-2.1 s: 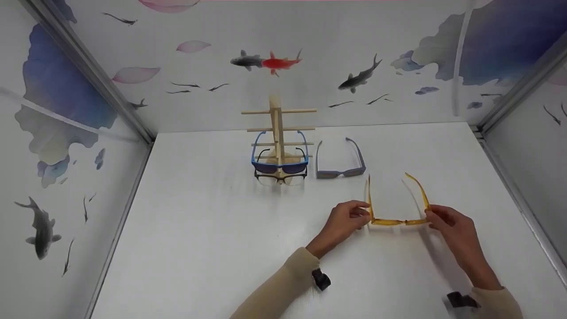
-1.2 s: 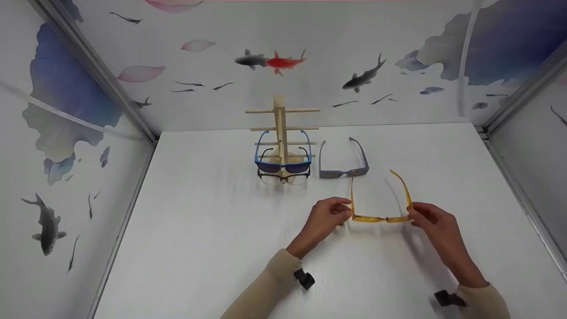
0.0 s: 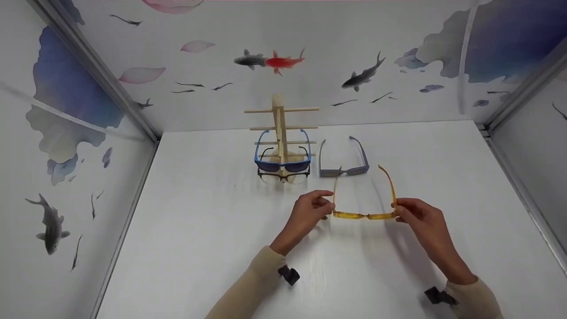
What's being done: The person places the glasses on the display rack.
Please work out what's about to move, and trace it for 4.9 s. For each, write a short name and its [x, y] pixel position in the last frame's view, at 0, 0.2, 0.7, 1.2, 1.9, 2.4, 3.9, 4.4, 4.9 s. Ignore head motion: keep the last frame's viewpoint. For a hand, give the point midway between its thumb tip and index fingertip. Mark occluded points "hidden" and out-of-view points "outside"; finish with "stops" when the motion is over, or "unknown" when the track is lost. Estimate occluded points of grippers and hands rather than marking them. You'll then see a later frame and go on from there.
yellow glasses: [364, 216] [362, 217] [358, 214] [352, 209] [343, 201] [333, 196] [309, 191] [300, 190] [294, 186]
left hand: [338, 200] [335, 200] [331, 198] [326, 193] [316, 184] [306, 180] [280, 177] [272, 175] [267, 171]
right hand: [396, 205] [394, 206] [391, 204] [387, 199] [377, 191] [368, 184] [344, 177] [336, 175] [330, 172]

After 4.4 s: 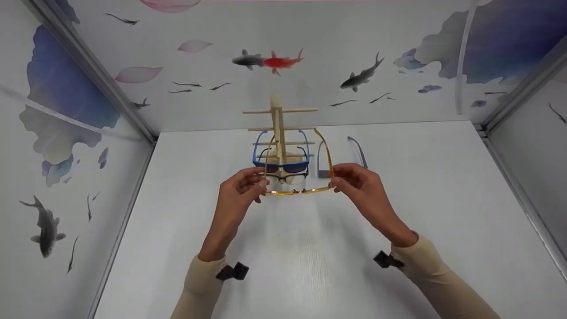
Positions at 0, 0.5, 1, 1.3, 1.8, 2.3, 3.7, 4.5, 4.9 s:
yellow glasses: [299, 191] [292, 188] [288, 184] [285, 181] [280, 173] [279, 169] [276, 154] stops
left hand: [270, 177] [265, 172] [262, 168] [259, 165] [254, 157] [253, 152] [252, 138] stops
right hand: [334, 176] [329, 174] [325, 171] [322, 169] [318, 163] [316, 160] [311, 147] stops

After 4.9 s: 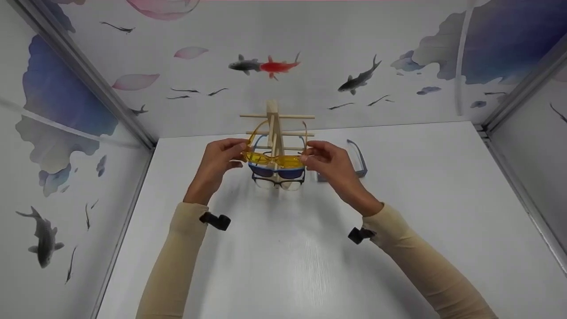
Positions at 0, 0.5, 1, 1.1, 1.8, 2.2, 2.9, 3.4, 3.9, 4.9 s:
left hand: [253, 145] [251, 144] [251, 145] [250, 145] [246, 162] [257, 177] [283, 193] [298, 202] [312, 204] [327, 190]
right hand: [307, 152] [308, 153] [308, 153] [309, 153] [335, 159] [346, 165] [357, 174] [361, 179] [367, 182] [374, 179]

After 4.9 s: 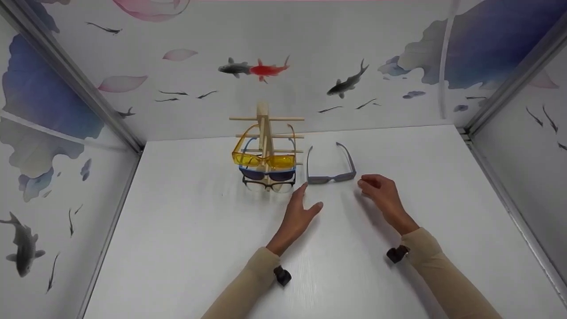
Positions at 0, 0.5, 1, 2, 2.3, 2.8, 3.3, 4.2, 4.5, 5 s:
gray sunglasses: [331, 179] [331, 179] [328, 174] [332, 180] [330, 188] [334, 198] [342, 208] [349, 220] [353, 218] [357, 221]
left hand: [317, 193] [316, 184] [319, 178] [326, 180] [325, 184] [327, 190] [322, 194] [320, 205] [319, 203] [321, 199]
right hand: [362, 181] [359, 176] [356, 171] [359, 177] [361, 183] [367, 186] [370, 194] [373, 207] [374, 206] [377, 202]

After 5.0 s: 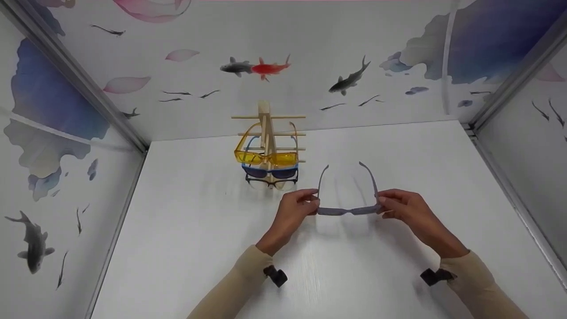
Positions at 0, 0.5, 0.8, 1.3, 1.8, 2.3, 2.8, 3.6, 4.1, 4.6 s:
gray sunglasses: [348, 211] [346, 209] [345, 206] [344, 200] [345, 194] [341, 187] [334, 180] [319, 171] [307, 167] [289, 163]
left hand: [323, 196] [320, 193] [317, 190] [315, 183] [314, 177] [309, 171] [302, 162] [286, 154] [273, 149] [256, 144]
right hand: [380, 199] [379, 196] [378, 193] [379, 186] [380, 181] [377, 173] [373, 166] [359, 156] [347, 153] [329, 148]

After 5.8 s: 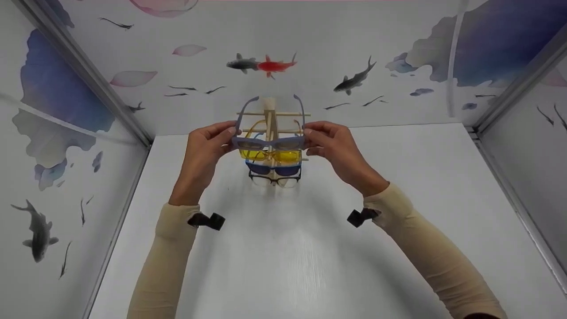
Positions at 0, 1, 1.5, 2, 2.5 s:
right hand: [307, 132] [305, 128] [305, 128] [308, 130] [327, 143]

